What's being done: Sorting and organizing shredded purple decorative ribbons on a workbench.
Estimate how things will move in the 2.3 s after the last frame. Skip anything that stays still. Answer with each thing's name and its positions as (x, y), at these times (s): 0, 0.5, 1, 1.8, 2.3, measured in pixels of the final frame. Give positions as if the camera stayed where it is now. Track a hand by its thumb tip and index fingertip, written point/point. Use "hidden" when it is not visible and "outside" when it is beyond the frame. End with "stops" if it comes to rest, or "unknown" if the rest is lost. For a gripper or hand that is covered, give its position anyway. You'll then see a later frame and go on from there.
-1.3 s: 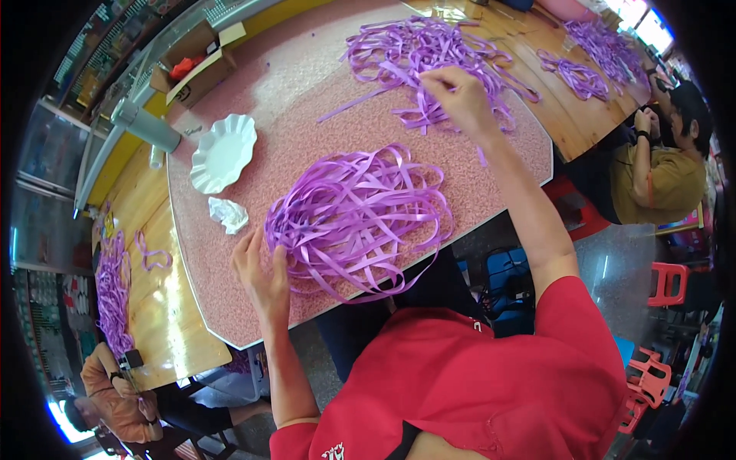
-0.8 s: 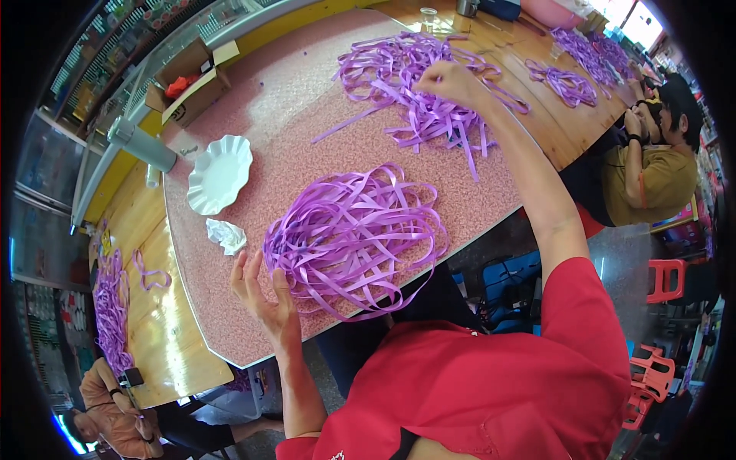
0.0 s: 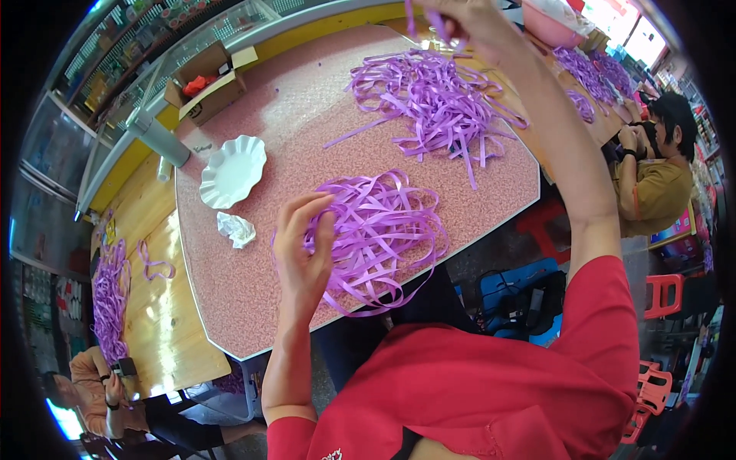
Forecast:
purple ribbon loop: (430, 21) (362, 150) (372, 173) hidden hidden
purple ribbon strand: (352, 133) (352, 133) (352, 133) (329, 156) (338, 142)
left hand: (339, 223)/(332, 196) (356, 197)/(365, 188) (339, 192)/(343, 188) (285, 177)/(279, 179) (271, 174)/(258, 171)
right hand: (426, 3)/(418, 10) (377, 111)/(371, 116) (405, 108)/(404, 90) (328, 161)/(326, 157) (342, 143)/(340, 138)

